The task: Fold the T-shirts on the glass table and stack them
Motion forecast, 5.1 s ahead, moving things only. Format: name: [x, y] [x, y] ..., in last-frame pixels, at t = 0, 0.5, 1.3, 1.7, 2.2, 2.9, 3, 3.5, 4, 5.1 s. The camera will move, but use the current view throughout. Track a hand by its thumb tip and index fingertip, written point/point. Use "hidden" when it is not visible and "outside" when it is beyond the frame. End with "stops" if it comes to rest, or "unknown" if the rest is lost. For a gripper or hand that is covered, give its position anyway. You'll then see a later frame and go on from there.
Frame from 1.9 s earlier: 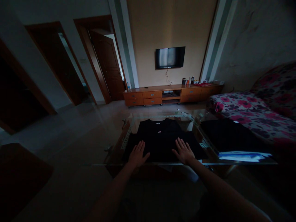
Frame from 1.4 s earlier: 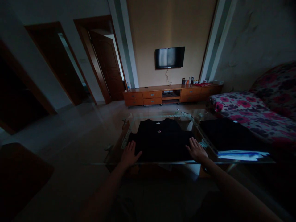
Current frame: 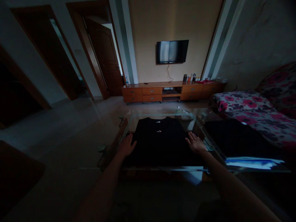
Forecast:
black T-shirt with small chest logo: [161, 144] [161, 144] [161, 144] [161, 144] [161, 144] [161, 144] [161, 144] [158, 147] [159, 145] [161, 153]
left hand: [136, 141]/[132, 135] [134, 141]/[128, 134] [141, 148]/[138, 139] [139, 148]/[134, 139] [139, 150]/[135, 140] [134, 137]/[134, 136] [136, 130]/[135, 131] [138, 122]/[136, 120] [137, 119]/[137, 117] [125, 159]/[131, 157]
right hand: [186, 139]/[189, 134] [189, 138]/[195, 134] [189, 147]/[190, 139] [190, 146]/[194, 139] [189, 147]/[193, 139] [188, 136]/[191, 131] [183, 129]/[185, 125] [175, 121]/[176, 120] [176, 117]/[176, 116] [196, 154]/[192, 155]

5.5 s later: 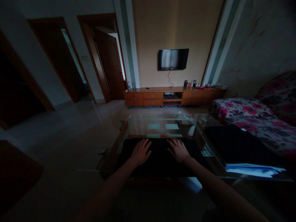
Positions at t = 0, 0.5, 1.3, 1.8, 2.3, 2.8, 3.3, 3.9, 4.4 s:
left hand: [150, 150]/[152, 142] [154, 147]/[154, 138] [158, 145]/[158, 137] [156, 145]/[155, 137] [147, 143]/[142, 135] [143, 142]/[138, 134] [162, 149]/[162, 142] [143, 145]/[140, 136] [139, 141]/[136, 135]
right hand: [170, 148]/[167, 140] [165, 145]/[166, 138] [158, 142]/[159, 136] [161, 143]/[164, 135] [172, 142]/[176, 135] [176, 142]/[183, 136] [162, 147]/[164, 140] [177, 144]/[181, 137] [183, 142]/[185, 137]

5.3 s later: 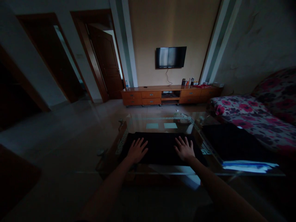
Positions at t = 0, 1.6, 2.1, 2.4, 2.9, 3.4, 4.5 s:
black T-shirt with small chest logo: [160, 149] [157, 160] [172, 159] [180, 158] [183, 159] hidden [175, 200]
left hand: [148, 150]/[148, 142] [131, 148]/[129, 144] [145, 142]/[146, 142] [145, 146]/[145, 146] [149, 155]/[148, 156] [149, 156]/[148, 158] [156, 171]/[158, 153]
right hand: [175, 146]/[176, 139] [174, 146]/[172, 145] unknown

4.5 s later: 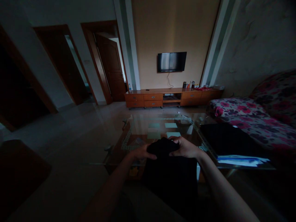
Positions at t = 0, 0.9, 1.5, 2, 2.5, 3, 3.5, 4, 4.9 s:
black T-shirt with small chest logo: [170, 171] [163, 164] [168, 168] [168, 166] [164, 159] [163, 140] [159, 145] stops
left hand: [156, 159]/[159, 146] [161, 154]/[161, 142] [164, 158]/[164, 150] [158, 158]/[159, 147] [155, 150]/[153, 145] [149, 133]/[149, 130] [143, 160]/[150, 155] [154, 159]/[155, 147] [152, 144]/[153, 134]
right hand: [170, 156]/[171, 153] [164, 153]/[160, 143] [164, 156]/[161, 143] [169, 158]/[171, 156] [178, 151]/[179, 151] [179, 127]/[177, 125] [178, 160]/[174, 156] [165, 154]/[163, 144] [151, 140]/[153, 134]

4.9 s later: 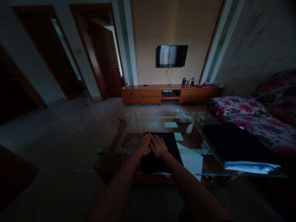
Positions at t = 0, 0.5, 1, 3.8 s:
black T-shirt with small chest logo: [161, 152] [162, 150] [159, 145] [173, 161]
left hand: [150, 147]/[151, 135] [155, 144]/[151, 135] [149, 140]/[146, 137] [151, 176]/[155, 169]
right hand: [150, 143]/[151, 135] [164, 137]/[168, 132] [155, 144]/[158, 139] [179, 153]/[180, 147]

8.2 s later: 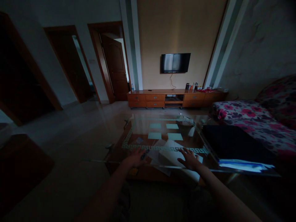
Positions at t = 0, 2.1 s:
left hand: [148, 163]/[146, 151] [147, 165]/[148, 158]

